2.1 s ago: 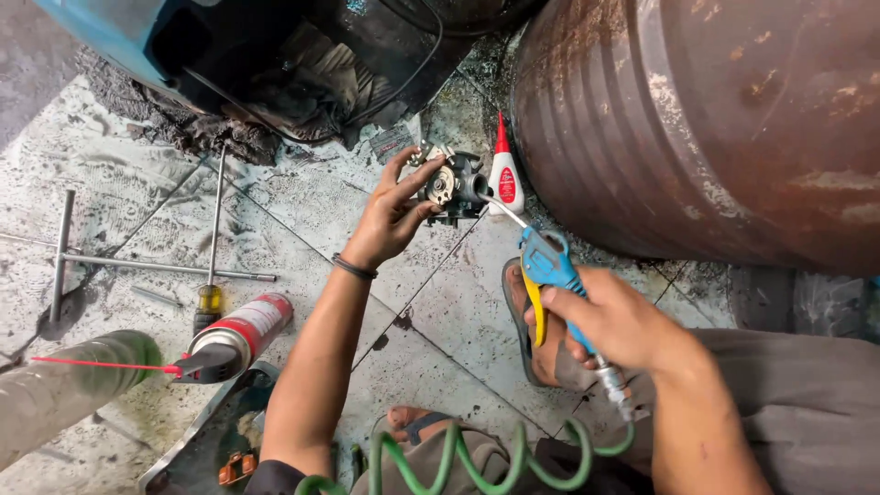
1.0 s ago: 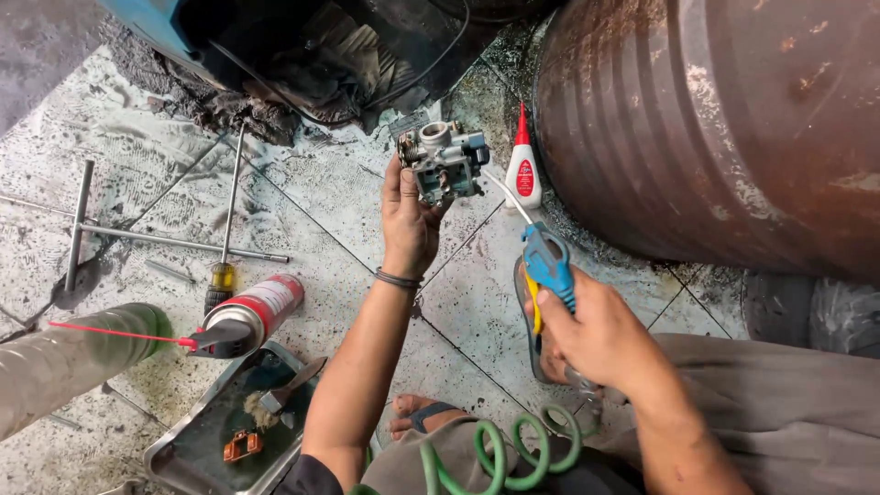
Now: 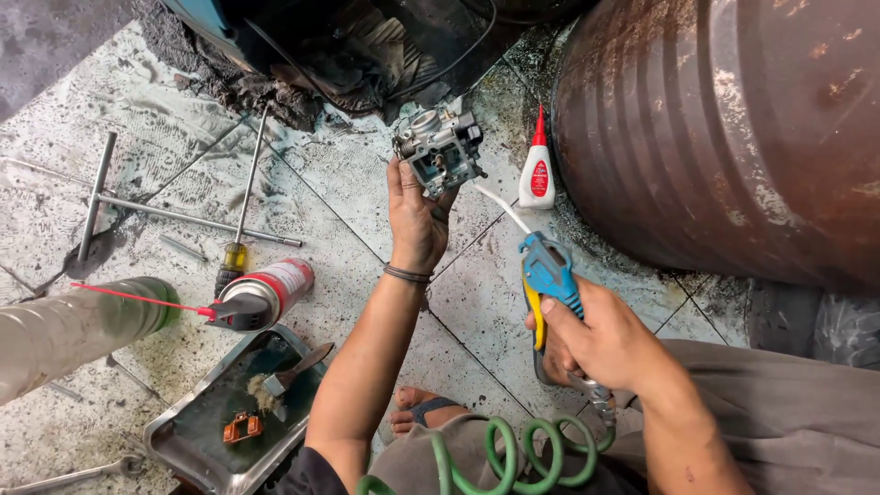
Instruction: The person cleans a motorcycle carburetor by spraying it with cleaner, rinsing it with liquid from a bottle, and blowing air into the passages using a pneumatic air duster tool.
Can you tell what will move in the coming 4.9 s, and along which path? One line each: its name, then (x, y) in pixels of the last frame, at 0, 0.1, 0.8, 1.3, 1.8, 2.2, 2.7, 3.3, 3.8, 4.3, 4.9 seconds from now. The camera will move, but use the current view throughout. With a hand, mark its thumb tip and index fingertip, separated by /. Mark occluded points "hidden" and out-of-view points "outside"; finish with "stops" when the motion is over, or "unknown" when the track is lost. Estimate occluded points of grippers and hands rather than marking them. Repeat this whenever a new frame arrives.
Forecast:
metal motorcycle carburetor: (439, 147) (438, 150) (440, 150) (445, 157) (440, 160) (446, 169) (444, 188) (457, 195) (456, 196) (409, 184) (399, 178)
blue air blow gun with yellow trigger and coiled hose: (549, 272) (539, 274) (523, 275) (525, 275) (532, 273) (516, 269) (518, 264) (507, 272) (490, 271) (508, 280) (496, 275)
left hand: (401, 167)/(403, 154) (401, 168)/(400, 154) (413, 174)/(394, 156) (431, 179)/(405, 152) (448, 184)/(436, 150) (462, 202)/(455, 164) (420, 216)/(463, 191) (441, 225)/(476, 204) (432, 225)/(475, 204) (389, 195)/(373, 177) (375, 194)/(356, 181)
right hand: (544, 304)/(543, 328) (532, 302)/(535, 325) (523, 296)/(517, 301) (524, 306)/(519, 296) (530, 305)/(532, 319) (513, 301)/(523, 299) (516, 295)/(517, 305) (508, 301)/(525, 301) (494, 301)/(509, 299) (507, 311)/(518, 326) (498, 306)/(502, 307)

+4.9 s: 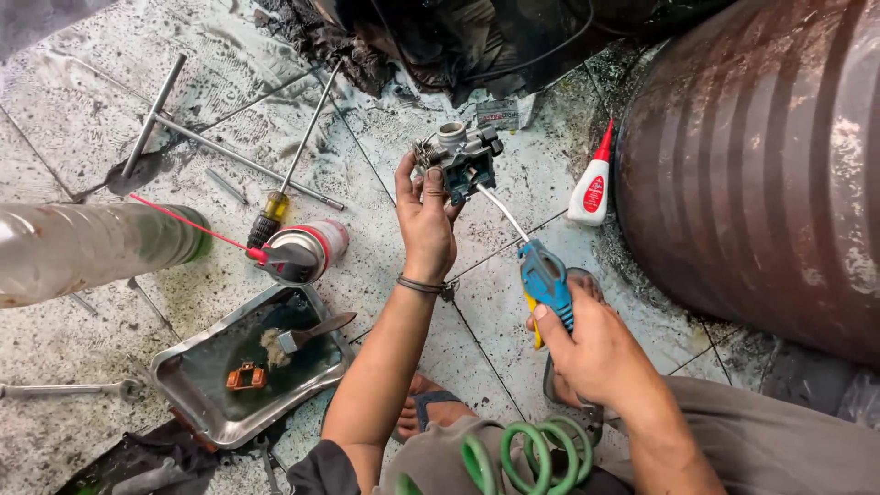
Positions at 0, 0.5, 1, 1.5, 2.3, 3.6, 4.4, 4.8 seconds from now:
metal motorcycle carburetor: (461, 161) (458, 164) (454, 163) (434, 158) (433, 171) (428, 202) (427, 231) (420, 234)
blue air blow gun with yellow trigger and coiled hose: (545, 279) (536, 291) (527, 287) (558, 276) (561, 293) (559, 305) (541, 314) (532, 329)
left hand: (434, 171)/(415, 155) (430, 174)/(415, 158) (421, 175)/(412, 161) (398, 177)/(390, 163) (393, 176)/(423, 140) (382, 178)/(423, 176) (391, 178)/(430, 188) (376, 174)/(424, 192)
right hand: (542, 310)/(542, 312) (538, 321)/(548, 329) (525, 318)/(526, 317) (553, 307)/(550, 314) (558, 325)/(556, 331) (553, 334)/(547, 353) (538, 342)/(553, 369) (536, 359)/(539, 383)

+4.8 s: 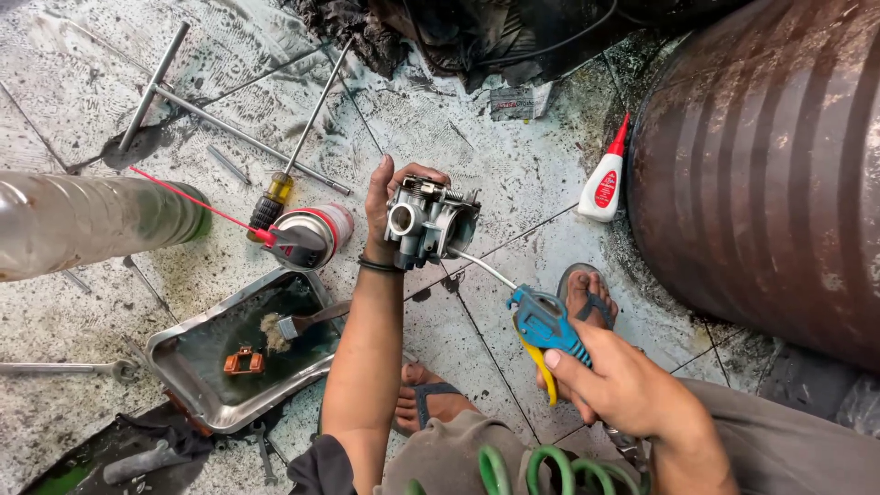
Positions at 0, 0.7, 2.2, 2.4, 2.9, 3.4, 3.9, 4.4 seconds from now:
metal motorcycle carburetor: (430, 221) (424, 225) (419, 193) (416, 191) (421, 207) (425, 220) (449, 242) (455, 242)
blue air blow gun with yellow trigger and coiled hose: (545, 323) (547, 313) (536, 298) (531, 300) (585, 314) (586, 312) (580, 330) (571, 326)
left hand: (387, 157)/(437, 177) (384, 161)/(429, 183) (363, 178)/(411, 165) (366, 176)/(412, 162) (373, 189)/(425, 170) (384, 176)/(444, 167) (439, 203)/(472, 200) (444, 200)/(474, 202)
right hand: (548, 354)/(549, 377) (547, 345)/(552, 365) (534, 322)/(529, 335) (530, 328)/(527, 332) (586, 350)/(588, 366) (581, 347)/(577, 372) (583, 364)/(586, 389) (571, 358)/(574, 378)

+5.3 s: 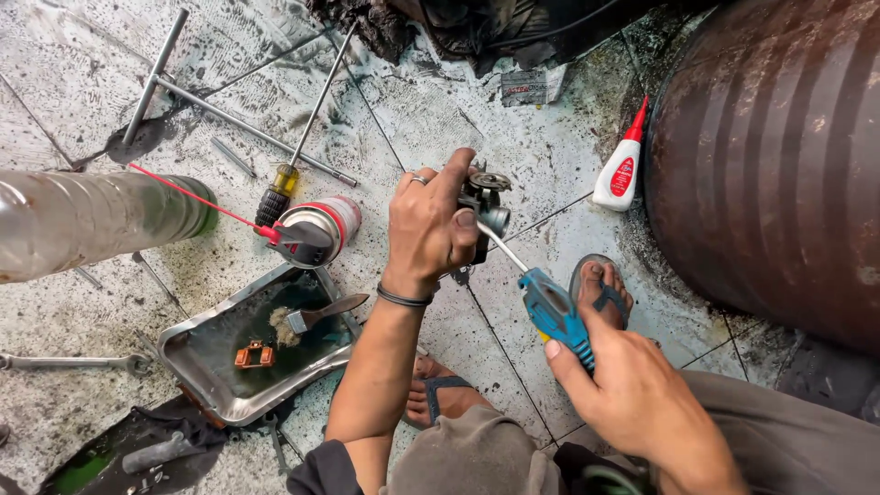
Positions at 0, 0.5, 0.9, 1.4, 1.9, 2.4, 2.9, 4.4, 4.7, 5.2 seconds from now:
metal motorcycle carburetor: (477, 213) (467, 217) (432, 276) (415, 240) (399, 224) (410, 198) (422, 183) (414, 180) (414, 179) (429, 210)
blue air blow gun with yellow trigger and coiled hose: (553, 311) (606, 301) (611, 339) (581, 323) (577, 320) (561, 338) (558, 326) (551, 312) (552, 323) (580, 329)
left hand: (468, 214)/(473, 154) (442, 218)/(459, 159) (374, 218)/(443, 231) (382, 196)/(439, 201) (370, 203)/(418, 180) (358, 214)/(400, 173) (407, 203)/(369, 172) (391, 197)/(369, 189) (395, 199)/(366, 185) (450, 239)/(388, 193)
right hand: (552, 346)/(566, 335) (600, 340)/(593, 320) (619, 380)/(627, 409) (581, 360)/(568, 371) (574, 355)/(563, 365) (562, 376)/(575, 388) (553, 359)/(570, 367) (545, 350)/(551, 336) (550, 357)/(554, 353) (574, 369)/(587, 369)

